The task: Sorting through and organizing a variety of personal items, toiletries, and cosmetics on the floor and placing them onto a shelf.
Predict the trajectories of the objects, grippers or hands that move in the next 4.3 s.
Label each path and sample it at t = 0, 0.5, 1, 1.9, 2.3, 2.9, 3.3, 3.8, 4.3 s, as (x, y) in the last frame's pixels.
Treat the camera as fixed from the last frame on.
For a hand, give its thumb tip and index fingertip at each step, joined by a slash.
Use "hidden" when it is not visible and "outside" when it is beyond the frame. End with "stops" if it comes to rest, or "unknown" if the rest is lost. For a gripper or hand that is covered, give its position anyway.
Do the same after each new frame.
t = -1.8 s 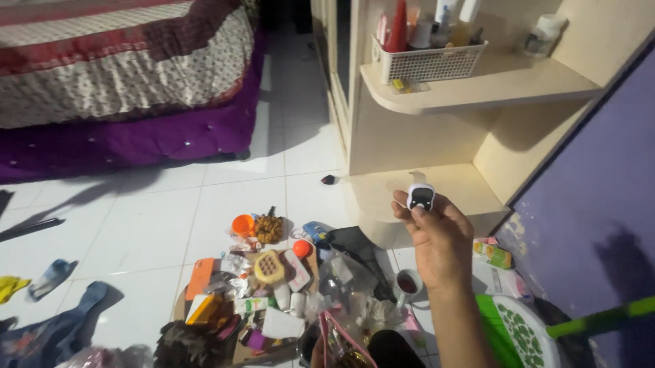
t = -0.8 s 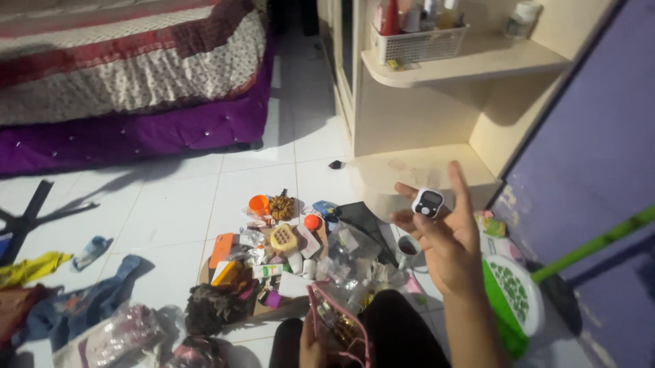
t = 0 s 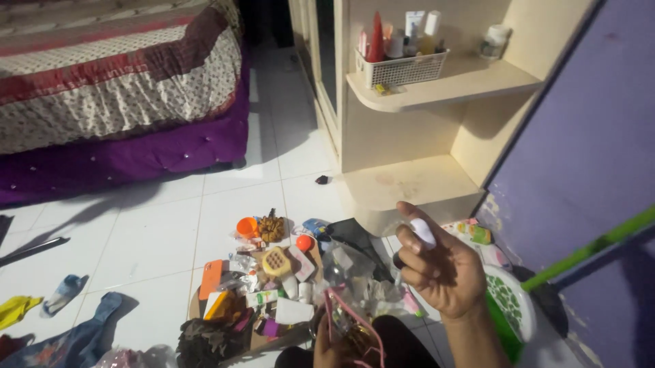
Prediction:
white digital tally counter: (423, 233) (389, 235) (381, 240) (379, 236) (378, 233) (379, 240) (379, 240) stops
clear pouch with pink zipper: (353, 332) (369, 319) (371, 323) stops
left hand: (348, 328)/(335, 301) (358, 324)/(348, 301) (358, 326)/(350, 303) (354, 331)/(346, 304) (352, 334)/(344, 306) (353, 338)/(343, 306) (352, 336)/(344, 307) (357, 341)/(344, 305) (355, 335)/(346, 306)
right hand: (437, 234)/(399, 210) (390, 246)/(377, 213) (382, 250)/(369, 218) (377, 246)/(368, 218) (381, 250)/(368, 215) (386, 243)/(368, 224) (385, 244)/(369, 225) (382, 249)/(375, 232) (381, 250)/(374, 227)

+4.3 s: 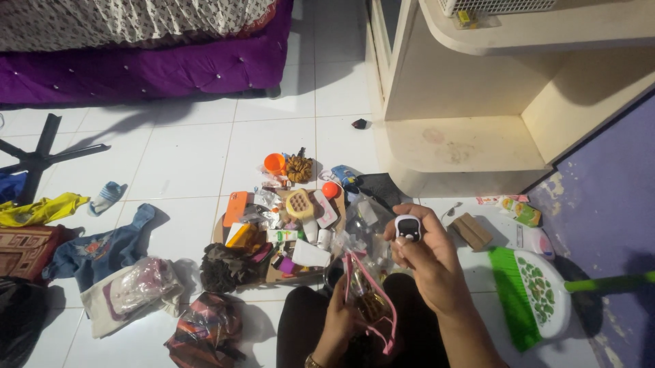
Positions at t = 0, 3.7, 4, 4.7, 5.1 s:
clear pouch with pink zipper: (369, 300) (389, 195) (380, 231) (380, 334) (363, 345)
left hand: (354, 304)/(350, 273) (372, 207)/(371, 171) (361, 249)/(354, 216) (370, 349)/(349, 319) outside/(336, 335)
right hand: (400, 242)/(397, 212) (551, 5)/(536, 4) unknown

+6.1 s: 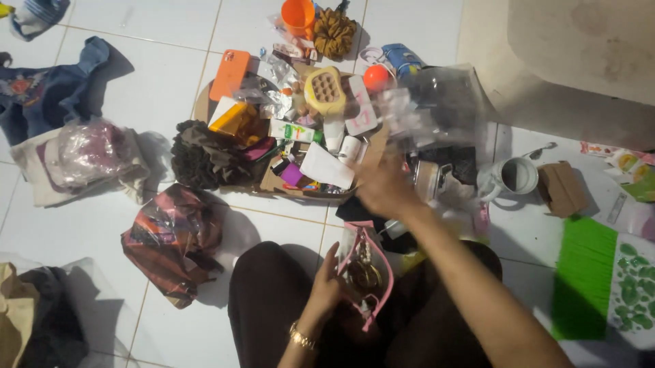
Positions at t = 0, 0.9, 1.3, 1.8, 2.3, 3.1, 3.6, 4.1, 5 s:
clear pouch with pink zipper: (363, 274) (359, 307) (364, 307) (357, 277) (339, 279) stops
cardboard tray of small items: (292, 135) (326, 176) stops
white sheet of paper: (326, 167) (345, 214) (378, 184) (386, 188) (387, 180) (360, 182) stops
left hand: (340, 282)/(335, 242) (337, 317)/(341, 274) (342, 307)/(347, 267) (355, 281)/(358, 271) (356, 248)/(354, 243) outside/(376, 366) (361, 321)/(368, 307) (372, 352)/(372, 345) (310, 211)/(304, 198)
right hand: (362, 184)/(358, 158) (362, 217)/(348, 204) (376, 195)/(382, 181) (398, 207)/(382, 192) (376, 207)/(377, 210) (392, 232)/(388, 227) (368, 278)/(362, 278) (358, 269)/(351, 262) (350, 230)/(350, 218)

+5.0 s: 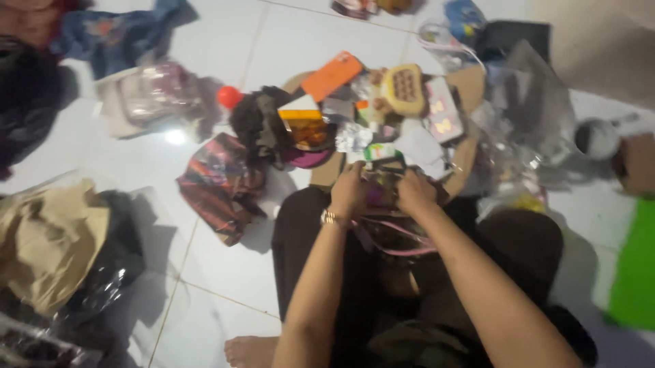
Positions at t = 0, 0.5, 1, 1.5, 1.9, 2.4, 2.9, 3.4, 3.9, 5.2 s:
pink and black patterned pouch: (222, 184) (211, 185) (261, 181) (372, 194) (344, 189) (290, 186) (288, 181) (265, 200) (260, 196) hidden
small clear glass bottle: (394, 187) (393, 186) (448, 192) (408, 188) hidden hidden hidden hidden hidden hidden
small purple box: (375, 193) (375, 193) (375, 193) (375, 193) (375, 193) (360, 200) (361, 186) (359, 200) (404, 181) hidden
yellow deer-shaped pop-it toy: (403, 89) (403, 89) (403, 89) (403, 89) (403, 89) (403, 89) (403, 89) (403, 89) (403, 89) outside
left hand: (366, 178)/(361, 165) (256, 187)/(258, 178) (241, 140)/(240, 132) (334, 179)/(353, 144) (301, 204)/(305, 156) (254, 201)/(238, 169) (278, 205)/(253, 174) (244, 222)/(226, 204) (240, 224)/(204, 211) unknown
right hand: (402, 202)/(404, 191) (405, 188)/(408, 188) (481, 205)/(461, 206) (455, 194)/(434, 193) (412, 175)/(401, 155) (367, 203)/(363, 184) (356, 195)/(359, 173) (353, 207)/(357, 189) (406, 172)/(407, 168) outside

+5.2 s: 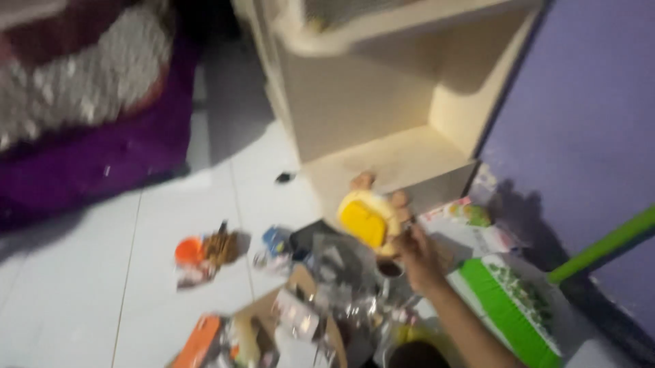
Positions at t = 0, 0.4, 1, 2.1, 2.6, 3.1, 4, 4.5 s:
yellow deer-shaped pop-it toy: (368, 218) (506, 46) outside outside outside hidden hidden hidden
butterfly phone case: (297, 313) (297, 313) (297, 313) (297, 313) (297, 313) (297, 313) (281, 292) (289, 301)
right hand: (394, 235)/(397, 212) (511, 70)/(539, 46) outside outside outside (410, 306)/(425, 270) (295, 310)/(288, 288) (299, 328)/(303, 313)

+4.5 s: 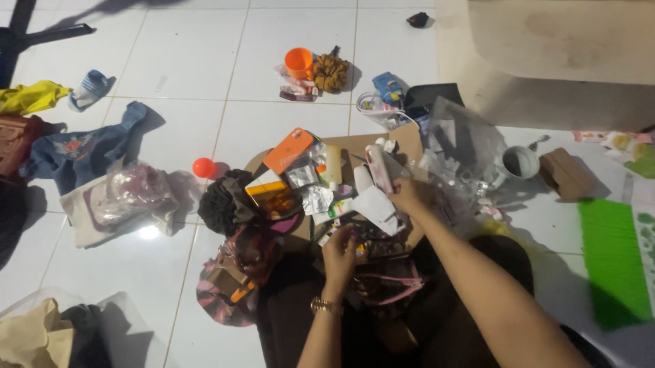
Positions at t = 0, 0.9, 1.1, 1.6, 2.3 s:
butterfly phone case: (381, 170) (353, 222) (355, 225) (317, 228) (306, 225)
left hand: (355, 235)/(352, 226) (352, 235)/(353, 224) (355, 237)/(354, 225) (315, 237)/(306, 229) (299, 238)/(297, 230)
right hand: (388, 196)/(396, 186) (397, 246)/(396, 238) (379, 248)/(376, 233) (383, 285)/(384, 275) (385, 224)/(380, 216)

